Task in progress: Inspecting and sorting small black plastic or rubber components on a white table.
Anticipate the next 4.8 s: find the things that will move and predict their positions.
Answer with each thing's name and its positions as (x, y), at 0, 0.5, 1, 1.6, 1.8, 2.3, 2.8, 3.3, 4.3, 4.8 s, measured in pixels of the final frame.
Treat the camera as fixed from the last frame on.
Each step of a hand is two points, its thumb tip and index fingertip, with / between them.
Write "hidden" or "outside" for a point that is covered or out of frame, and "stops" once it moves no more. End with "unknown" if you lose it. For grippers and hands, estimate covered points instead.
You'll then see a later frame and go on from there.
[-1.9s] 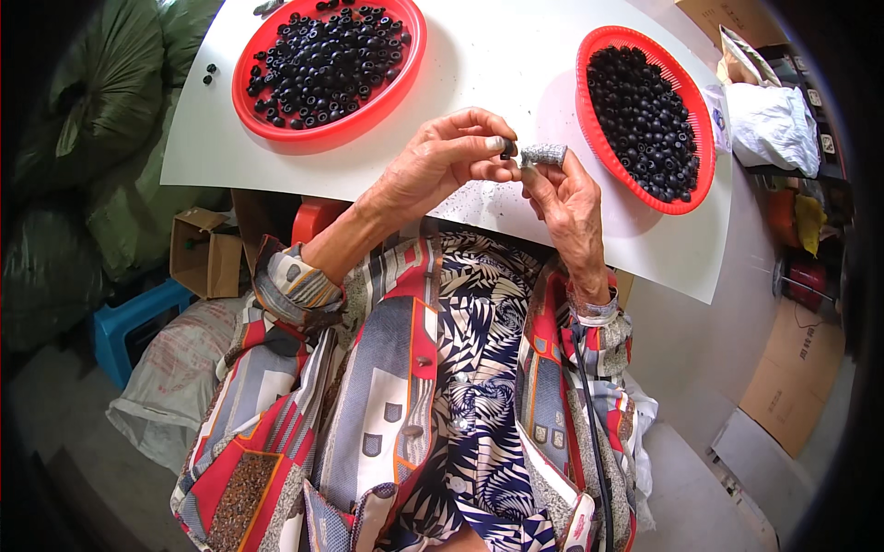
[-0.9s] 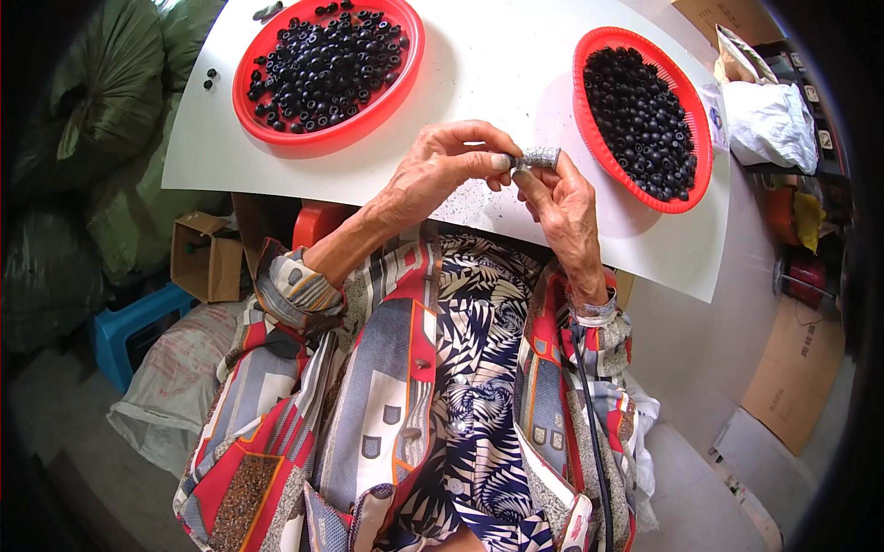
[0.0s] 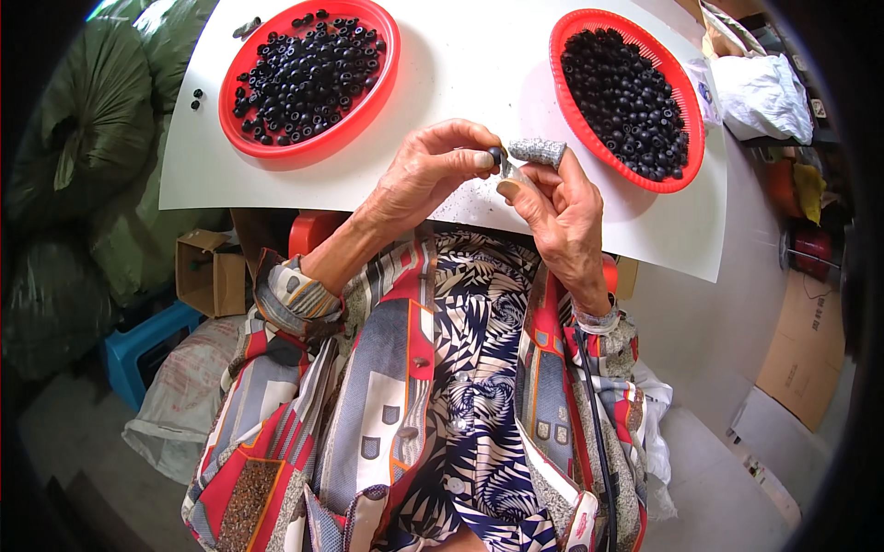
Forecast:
small metal trimming blade: (508, 171) (509, 173) (507, 173) (500, 174) (499, 175) (529, 151) (512, 156) (510, 160) (508, 168) (486, 175)
small black rubber cap: (495, 156) (498, 161) (497, 164) (493, 165) (491, 167) (488, 153) (486, 152) (485, 158) (471, 135) hidden
left hand: (484, 163)/(495, 145) (486, 164)/(496, 147) (486, 164)/(499, 149) (485, 165)/(487, 151) (483, 163)/(484, 152) (477, 155)/(491, 141) (474, 145)/(500, 145) (476, 156)/(482, 147) (464, 134)/(477, 129) (279, 46)/(267, 47)
right hand: (504, 184)/(521, 166) (500, 185)/(519, 164) (500, 186)/(519, 167) (503, 186)/(515, 173) (503, 184)/(515, 175) (533, 160)/(529, 151) (513, 164)/(510, 157) (511, 168)/(510, 158) (510, 179)/(507, 169) (486, 185)/(495, 176)

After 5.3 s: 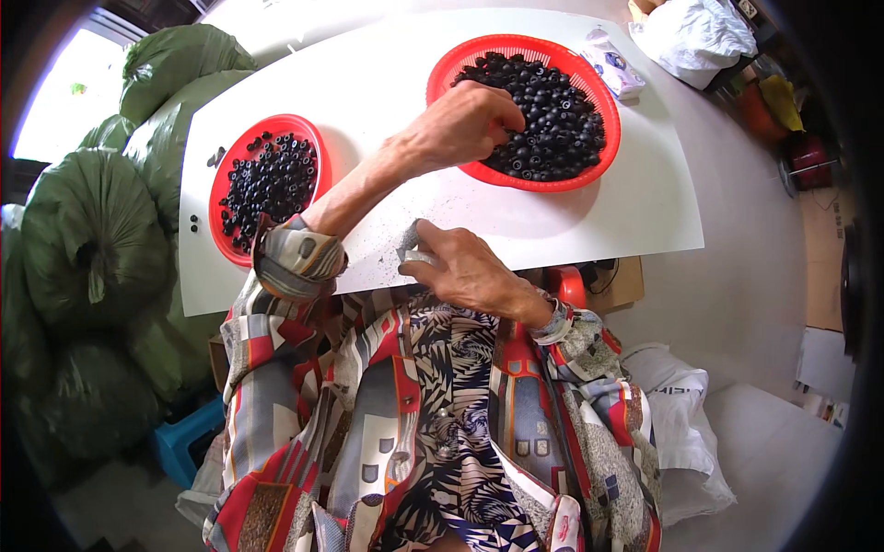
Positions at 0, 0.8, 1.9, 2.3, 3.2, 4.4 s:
small metal trimming blade: (414, 255) (411, 254) (427, 232) (432, 219) (437, 218) (426, 227)
small black rubber cap: hidden hidden (398, 187) (393, 205) (388, 207) (408, 215)
left hand: (502, 131)/(518, 126) (495, 151)/(509, 141) (394, 198)/(400, 165) (378, 207)/(392, 191) (375, 209)/(395, 198) (401, 219)/(407, 206)
right hand: (409, 264)/(428, 248) (406, 265)/(424, 248) (422, 242)/(431, 225) (429, 227)/(446, 220) (434, 231)/(448, 222) (425, 239)/(444, 221)

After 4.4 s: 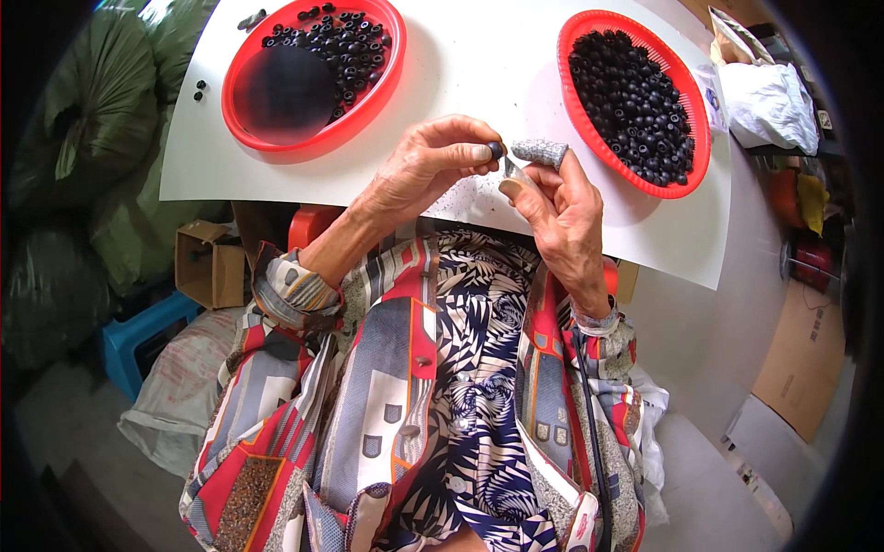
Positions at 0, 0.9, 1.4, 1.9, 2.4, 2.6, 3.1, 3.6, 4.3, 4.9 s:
small metal trimming blade: (510, 171) (509, 172) (503, 177) (529, 152) (510, 155) (507, 162) (521, 159) (502, 175) (494, 185) (492, 184)
small black rubber cap: (495, 150) (499, 159) (494, 166) (491, 154) (485, 154) (495, 159) (489, 145) (488, 162) (484, 171) (481, 173)
left hand: (485, 152)/(495, 139) (490, 158)/(499, 144) (481, 160)/(489, 152) (481, 150)/(497, 141) (475, 146)/(489, 143) (484, 157)/(495, 153) (477, 147)/(491, 138) (474, 153)/(488, 143) (473, 154)/(486, 156) (472, 154)/(483, 159)
right hand: (508, 184)/(529, 172) (505, 185)/(521, 170) (497, 186)/(517, 176) (533, 157)/(523, 153) (515, 161)/(500, 154) (514, 166)/(504, 161) (521, 173)/(521, 157) (497, 188)/(521, 175) (490, 199)/(511, 179) (492, 198)/(508, 177)

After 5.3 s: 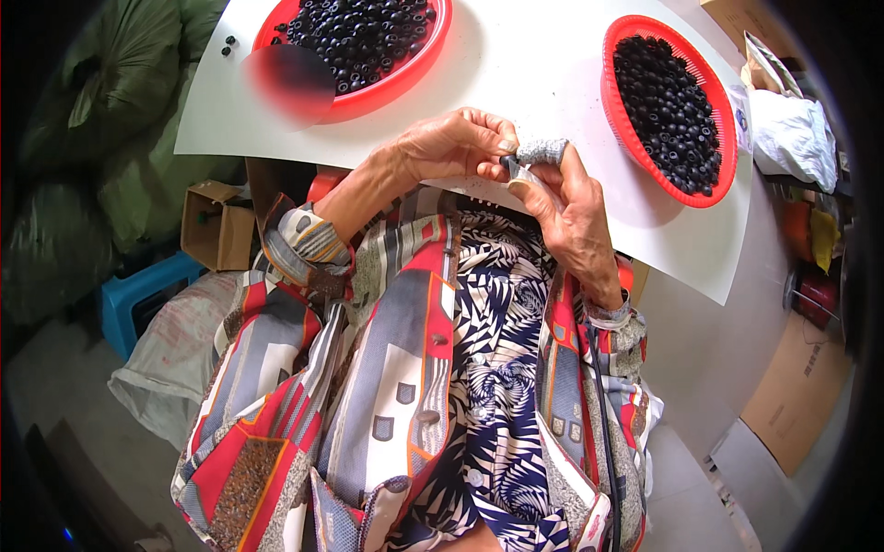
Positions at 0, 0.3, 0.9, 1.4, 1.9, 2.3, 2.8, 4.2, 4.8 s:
small metal trimming blade: (521, 174) (514, 168) (563, 143) (561, 146) hidden hidden hidden (537, 145) (545, 139)
small black rubber cap: (508, 161) (504, 158) (513, 139) (523, 144) hidden hidden hidden hidden hidden
left hand: (507, 142)/(509, 149) (501, 141)/(508, 144) (504, 131)/(526, 132) (516, 133)/(534, 139) (397, 30)/(395, 25) outside (622, 107)/(630, 112) (487, 107)/(503, 100) (494, 118)/(505, 106)
right hand: (516, 182)/(537, 168) (514, 175)/(532, 164) (561, 146)/(560, 144) (561, 147)/(560, 139) (557, 147)/(555, 144) (534, 155)/(532, 147) (508, 169)/(529, 168) (529, 155)/(532, 151) (542, 148)/(538, 139)

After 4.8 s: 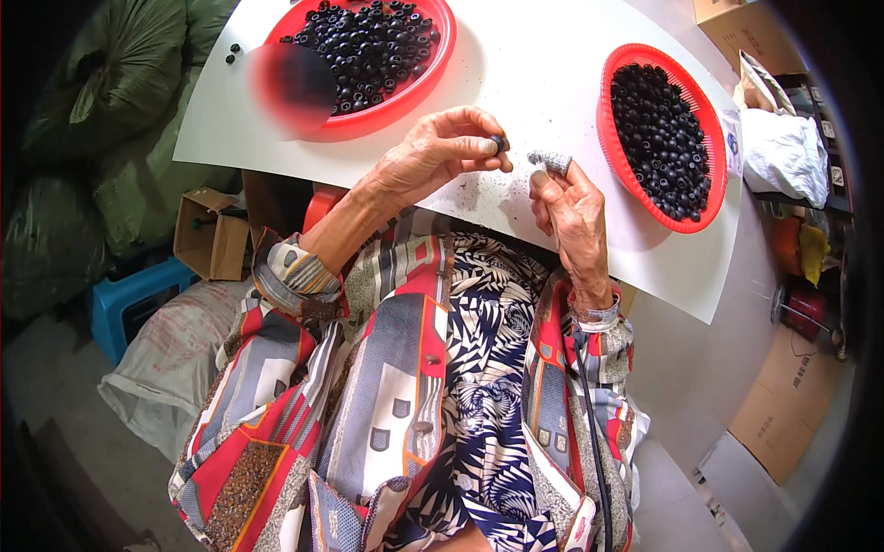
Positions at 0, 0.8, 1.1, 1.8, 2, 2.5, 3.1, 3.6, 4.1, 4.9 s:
small metal trimming blade: (540, 167) (526, 180) (522, 184) (522, 186) (521, 185) (519, 191) (537, 172) (549, 163) (545, 173) (509, 180)
small black rubber cap: (497, 144) (501, 151) (510, 164) (513, 172) (512, 171) (510, 177) (513, 179) (504, 169) (499, 158) hidden
left hand: (493, 146)/(504, 135) (495, 155)/(506, 141) (498, 167)/(509, 155) (498, 167)/(511, 156) (498, 167)/(511, 156) (497, 173)/(508, 161) (502, 175)/(515, 167) (497, 166)/(518, 161) (490, 149)/(500, 148) (561, 96)/(565, 90)
right hand: (537, 176)/(533, 167) (527, 193)/(530, 178) (524, 200)/(538, 184) (522, 199)/(541, 188) (520, 197)/(538, 188) (517, 201)/(536, 191) (530, 185)/(525, 170) (547, 170)/(549, 174) (543, 177)/(540, 173) (505, 188)/(519, 198)

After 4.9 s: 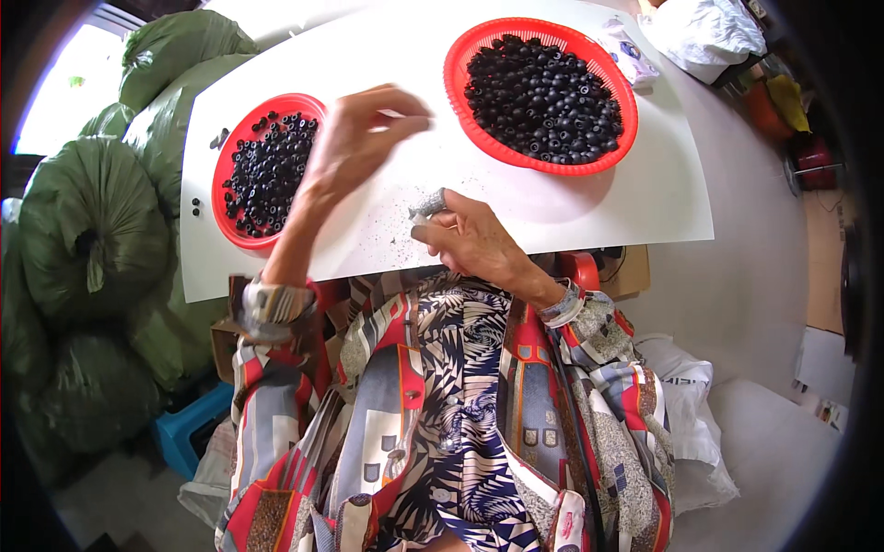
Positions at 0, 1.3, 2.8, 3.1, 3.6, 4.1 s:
small black rubber cap: hidden (428, 175) (414, 205) (419, 207) stops
left hand: (421, 124)/(426, 115) (414, 182)/(425, 161) (406, 215)/(413, 196) stops
right hand: (416, 231)/(440, 232) (420, 234)/(426, 224) (432, 228)/(446, 213) stops

